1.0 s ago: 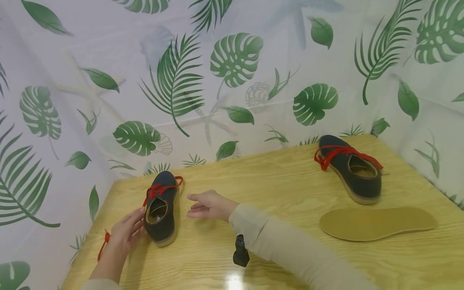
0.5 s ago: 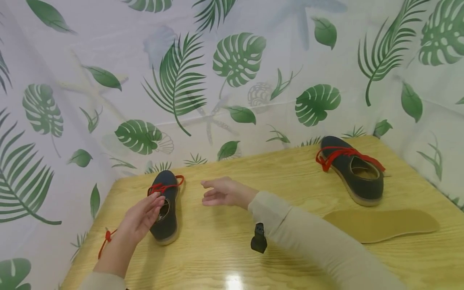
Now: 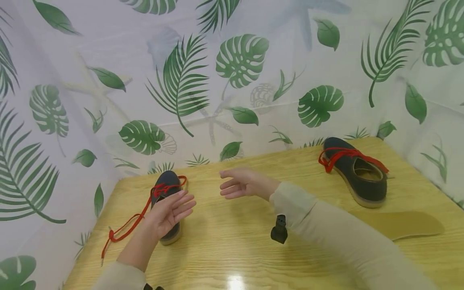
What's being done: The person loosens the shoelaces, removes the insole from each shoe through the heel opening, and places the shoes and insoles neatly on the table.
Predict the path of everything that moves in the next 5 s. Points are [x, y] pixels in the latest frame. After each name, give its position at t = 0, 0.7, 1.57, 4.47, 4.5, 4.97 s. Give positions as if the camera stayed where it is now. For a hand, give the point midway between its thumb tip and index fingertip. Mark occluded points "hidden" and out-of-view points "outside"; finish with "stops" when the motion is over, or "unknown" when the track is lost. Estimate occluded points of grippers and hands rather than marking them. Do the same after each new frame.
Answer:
navy shoe with red laces: [355, 171] [355, 171] [355, 171] [338, 174] [337, 174] [329, 176]
red shoelace: [344, 155] [344, 155] [344, 155] [326, 159] [326, 159] [318, 160]
left hand: [198, 187] [226, 181] [273, 184] [337, 180] [335, 179] [324, 177]
right hand: [229, 172] [265, 167] [320, 157] [355, 173] [355, 173] [342, 174]

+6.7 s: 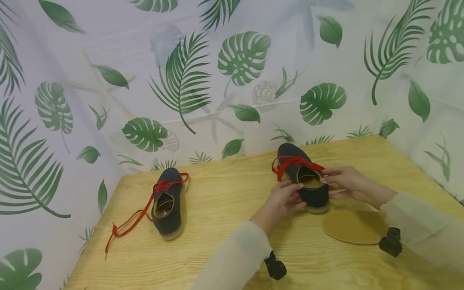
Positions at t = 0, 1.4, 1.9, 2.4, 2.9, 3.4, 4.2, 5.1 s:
navy shoe with red laces: [304, 176] [277, 185] [277, 186] [271, 188] [262, 194] [261, 198] [260, 195] [262, 198]
red shoelace: [293, 162] [265, 175] [264, 176] [259, 181] [252, 191] [251, 195] [253, 191] [252, 196]
left hand: [298, 179] [280, 193] [281, 195] [282, 198] [285, 200] [291, 196] [283, 199] [251, 178]
right hand: [320, 173] [302, 184] [300, 192] [299, 191] [296, 189] [297, 183] stops

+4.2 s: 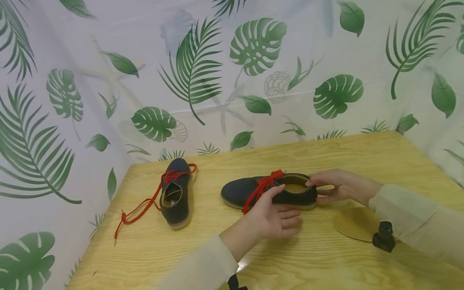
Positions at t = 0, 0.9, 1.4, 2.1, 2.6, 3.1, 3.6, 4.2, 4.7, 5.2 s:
navy shoe with red laces: [269, 188] [271, 192] [270, 191] [269, 193] [268, 199] [267, 206] [268, 212] stops
red shoelace: [262, 184] [260, 189] [260, 189] [260, 191] [259, 195] [259, 202] [258, 209] [257, 213] stops
left hand: [292, 193] [261, 171] [261, 186] [262, 190] unknown
right hand: [305, 178] [307, 178] [305, 178] [306, 180] [306, 184] [306, 191] [307, 196] stops

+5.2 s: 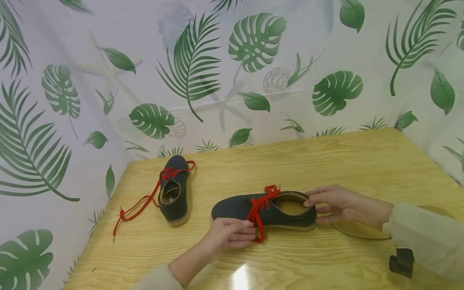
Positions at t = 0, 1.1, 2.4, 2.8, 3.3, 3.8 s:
red shoelace: [256, 211] [256, 217] [235, 202] [234, 199] [227, 198] [216, 199]
left hand: [257, 219] [264, 197] [212, 182] [203, 181] [191, 181] [169, 183]

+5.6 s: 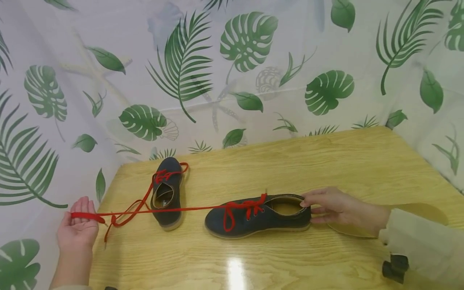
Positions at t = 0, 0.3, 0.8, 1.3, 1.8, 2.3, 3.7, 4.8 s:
red shoelace: [185, 209] [189, 214] [185, 227] [187, 232] [187, 232] [187, 232] [241, 207] [250, 198]
left hand: [93, 199] [117, 196] [133, 218] [142, 207] [169, 192] [205, 185] [271, 192] [257, 157]

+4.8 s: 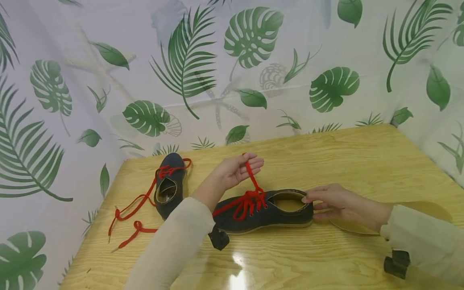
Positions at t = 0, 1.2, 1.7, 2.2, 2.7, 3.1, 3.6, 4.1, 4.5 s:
red shoelace: [252, 195] [215, 184] [203, 189] [206, 196] [210, 199] stops
left hand: [260, 154] [169, 141] [145, 162] [151, 189] [163, 192] [187, 195] [212, 203] [228, 201] [251, 204]

